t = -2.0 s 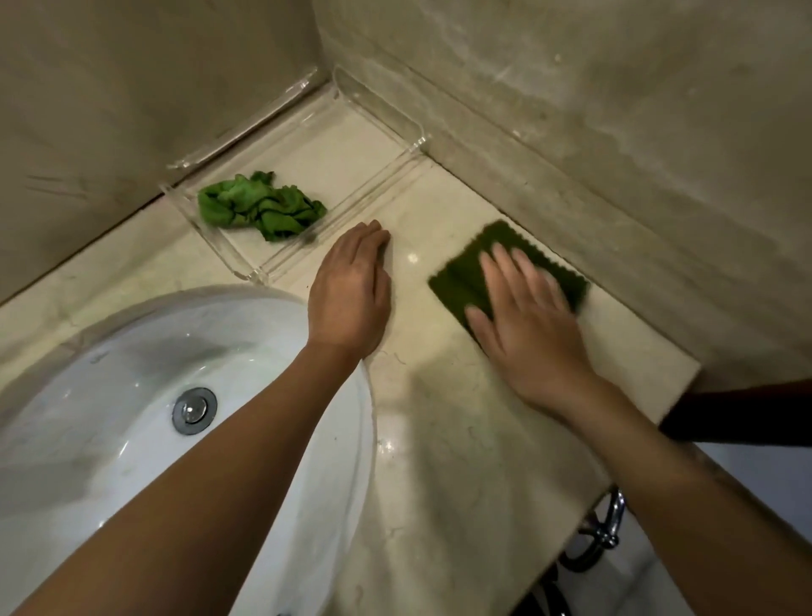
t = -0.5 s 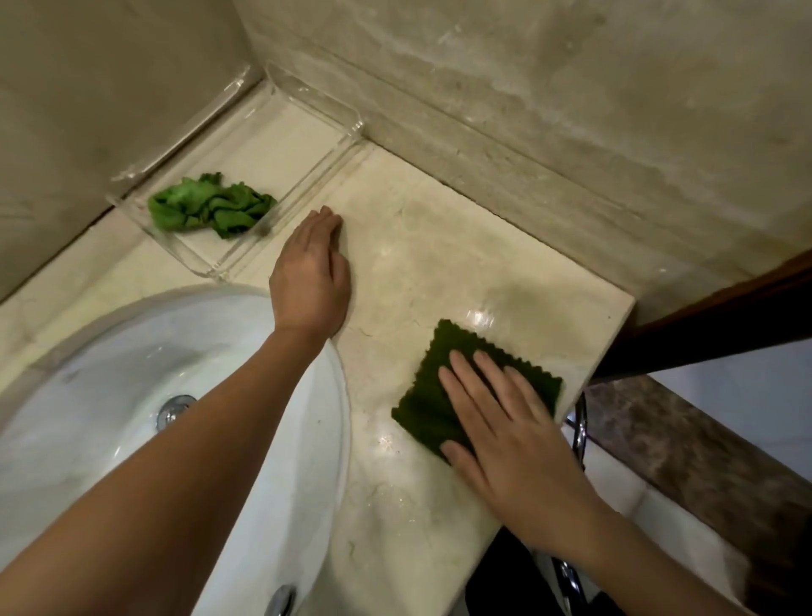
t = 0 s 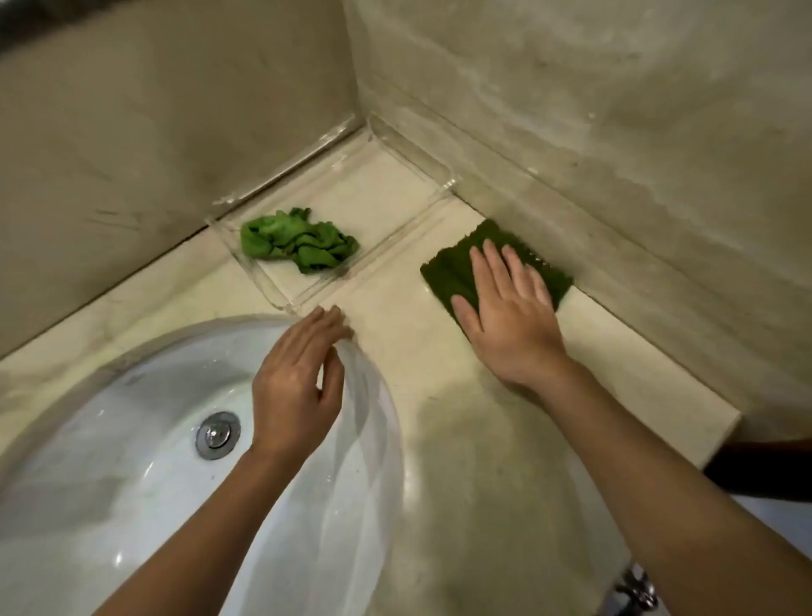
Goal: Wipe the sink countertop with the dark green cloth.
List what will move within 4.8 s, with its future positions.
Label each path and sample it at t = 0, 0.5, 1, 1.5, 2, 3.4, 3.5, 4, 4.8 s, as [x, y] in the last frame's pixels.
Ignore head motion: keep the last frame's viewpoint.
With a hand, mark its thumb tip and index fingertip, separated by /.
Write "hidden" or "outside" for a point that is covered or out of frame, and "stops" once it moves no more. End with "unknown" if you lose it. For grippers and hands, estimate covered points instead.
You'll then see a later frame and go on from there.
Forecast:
dark green cloth with zigzag edges: [492, 273] [364, 316] [187, 380] [185, 278] [193, 274] [196, 292] [196, 287] [203, 285] [151, 309]
left hand: [329, 347]/[345, 325] [253, 390]/[269, 371] [100, 430]/[39, 395] [56, 402]/[16, 367] [57, 403]/[7, 374] stops
right hand: [456, 292]/[476, 245] [354, 342]/[336, 310] [197, 380]/[159, 349] [164, 292]/[178, 255] [174, 289]/[191, 252] [175, 309]/[203, 271] [167, 304]/[199, 269] [186, 307]/[211, 267] [131, 332]/[144, 303]

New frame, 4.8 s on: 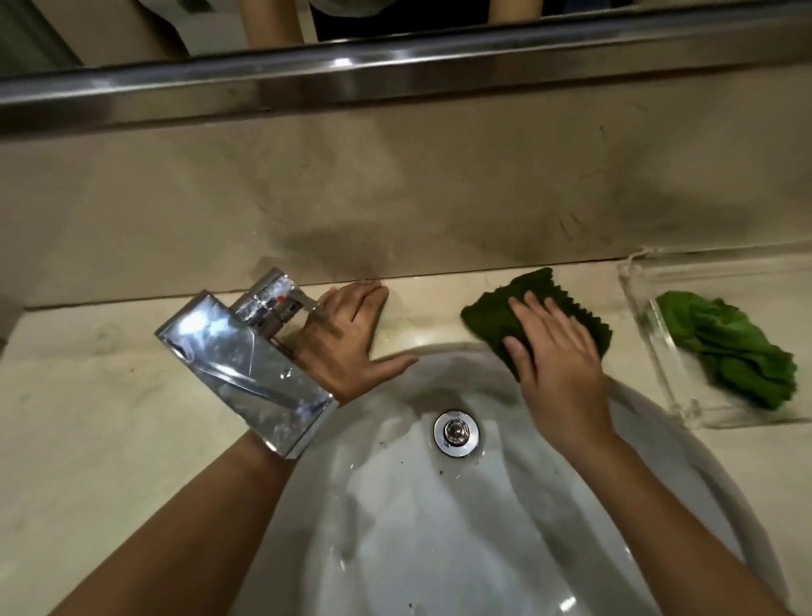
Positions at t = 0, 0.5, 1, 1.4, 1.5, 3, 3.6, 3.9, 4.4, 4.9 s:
dark green cloth with zigzag edges: [530, 318] [487, 318] [394, 326] [375, 324] [395, 324] [181, 414] [148, 546] [144, 524] [268, 427] [263, 423]
left hand: [414, 350]/[378, 295] [310, 519]/[273, 445] [267, 443]/[198, 380] [268, 442]/[203, 381] [268, 443]/[203, 380] [57, 462]/[83, 418] [52, 461]/[80, 420] [57, 463]/[82, 420] [151, 430]/[168, 382] [166, 420]/[175, 375]
right hand: [511, 332]/[514, 302] [460, 337]/[466, 296] [372, 357]/[367, 313] [349, 360]/[344, 323] [378, 344]/[374, 307] [157, 434]/[154, 396] [117, 593]/[107, 546] [124, 570]/[94, 537] [268, 451]/[256, 415] [278, 439]/[259, 410]

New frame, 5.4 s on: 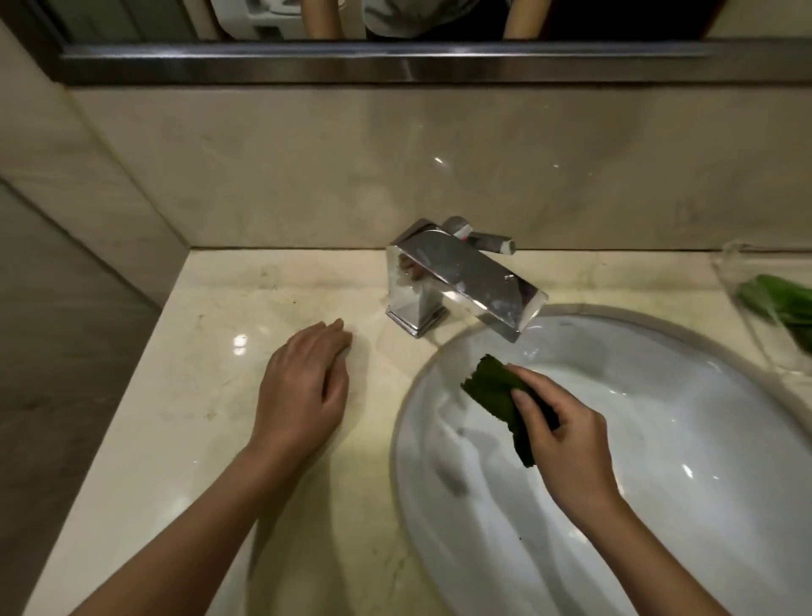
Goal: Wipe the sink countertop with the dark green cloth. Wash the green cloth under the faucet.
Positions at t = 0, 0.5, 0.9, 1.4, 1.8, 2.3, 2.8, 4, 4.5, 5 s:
dark green cloth with zigzag edges: [504, 398] [620, 399] outside outside outside outside outside outside hidden hidden
crumpled bright green cloth: [779, 305] [779, 305] [779, 305] [779, 305] [760, 308] [708, 317] [581, 341] [544, 348] [491, 384] [495, 406]
left hand: [341, 362]/[347, 337] [496, 418]/[494, 397] [662, 337]/[641, 318] [674, 316]/[655, 299] [657, 325]/[632, 305] [561, 392]/[542, 364] [461, 316]/[429, 265] [499, 198]/[479, 192] [486, 392]/[463, 335] [510, 374]/[484, 375]
right hand: [518, 392]/[506, 368] [645, 390]/[633, 359] outside outside [794, 323]/[780, 277] [730, 321]/[725, 284] [592, 345]/[576, 317] [549, 355]/[542, 328] [489, 371]/[490, 360] [502, 372]/[488, 376]

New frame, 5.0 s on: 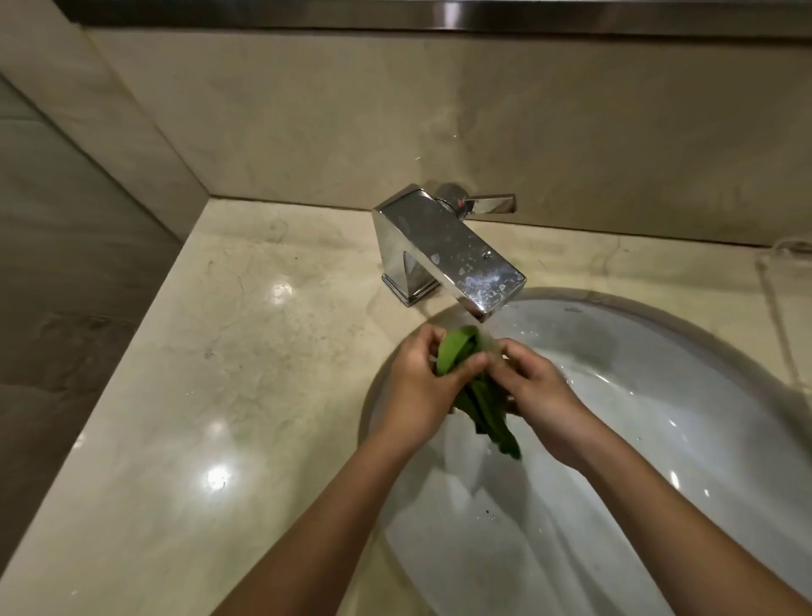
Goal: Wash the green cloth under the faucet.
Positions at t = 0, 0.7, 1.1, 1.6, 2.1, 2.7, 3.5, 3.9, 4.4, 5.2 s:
crumpled bright green cloth: [476, 384] [490, 395] [485, 356] [459, 391] [504, 366] [484, 413] [497, 408] [484, 383] [461, 361] [491, 388]
left hand: [487, 354]/[463, 352] [474, 339]/[498, 349] [420, 341]/[438, 365] [486, 343]/[486, 319] [468, 382]/[459, 392] [463, 314]/[486, 346] [471, 334]/[493, 359] [453, 345]/[453, 332] [444, 327]/[465, 350] [472, 351]/[468, 334]
right hand: [483, 351]/[469, 353] [514, 352]/[484, 381] [521, 324]/[501, 325] [474, 330]/[444, 341] [516, 286]/[521, 291] [492, 312]/[481, 342] [503, 305]/[485, 338] [518, 326]/[501, 322] [459, 336]/[456, 365] [496, 351]/[477, 341]

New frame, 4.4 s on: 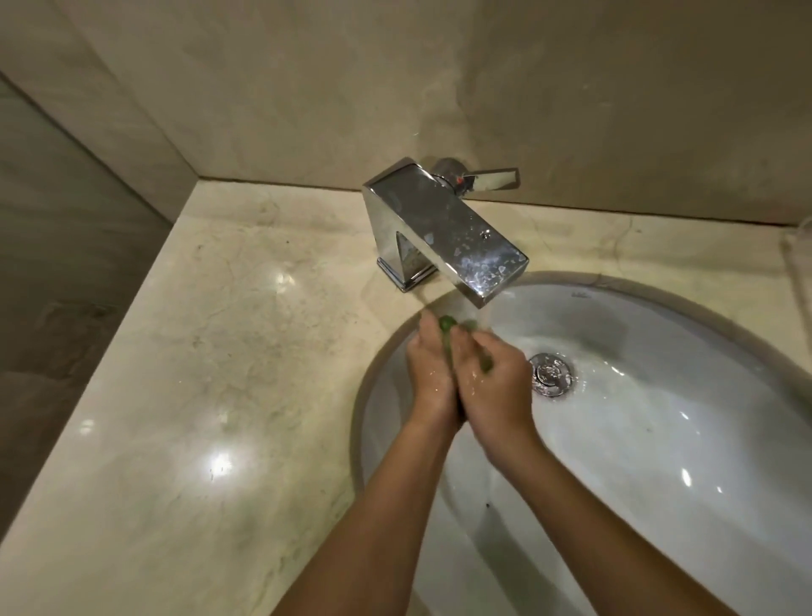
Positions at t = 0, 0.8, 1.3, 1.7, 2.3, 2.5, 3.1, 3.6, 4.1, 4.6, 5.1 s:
crumpled bright green cloth: [459, 349] [492, 378] [480, 373] [469, 364] [497, 384] [489, 384] [497, 354] [467, 357] [518, 369] [493, 390] [490, 368]
left hand: [442, 314]/[465, 338] [471, 338]/[467, 320] [440, 328]/[496, 344] [447, 313]/[473, 335] [471, 319]/[500, 333] [470, 324]/[488, 319] [457, 316]/[483, 336] [458, 313]/[471, 328] [502, 325]/[518, 336] [477, 311]/[478, 339] [475, 329]/[492, 343]
right hand: [457, 323]/[454, 354] [497, 339]/[477, 328] [484, 314]/[501, 352] [481, 327]/[478, 362] [497, 320]/[488, 347] [486, 327]/[462, 335] [469, 324]/[490, 329] [481, 313]/[472, 328] [523, 314]/[509, 325] [507, 349]/[486, 357] [505, 304]/[505, 343]

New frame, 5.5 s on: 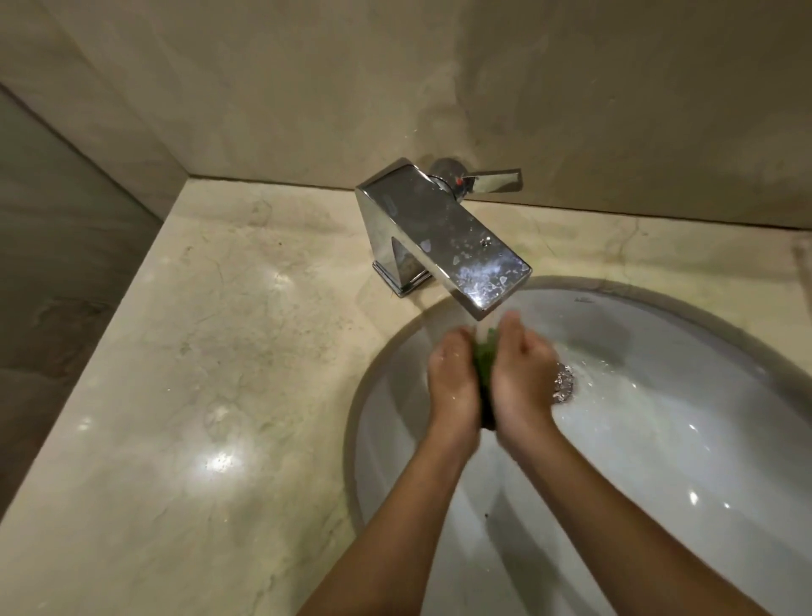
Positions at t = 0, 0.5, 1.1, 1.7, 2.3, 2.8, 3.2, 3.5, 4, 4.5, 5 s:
crumpled bright green cloth: [486, 371] [519, 373] [492, 369] [503, 365] [477, 392] [469, 380] [483, 362] [479, 402] [513, 377] [500, 388] [496, 367]
left hand: [472, 337]/[486, 353] [527, 354]/[540, 382] [472, 353]/[460, 354] [467, 322]/[488, 350] [482, 343]/[491, 357] [469, 331]/[484, 346] [444, 319]/[468, 324] [452, 339]/[465, 351] [485, 346]/[504, 359] [471, 343]/[491, 359] [441, 350]/[448, 353]
right hand: [516, 304]/[495, 348] [541, 296]/[506, 325] [507, 338]/[499, 334] [514, 307]/[497, 335] [491, 332]/[493, 383] [484, 322]/[482, 373] [502, 327]/[469, 330] [472, 365]/[481, 378] [524, 295]/[528, 344] [512, 310]/[510, 362] [512, 316]/[505, 336]

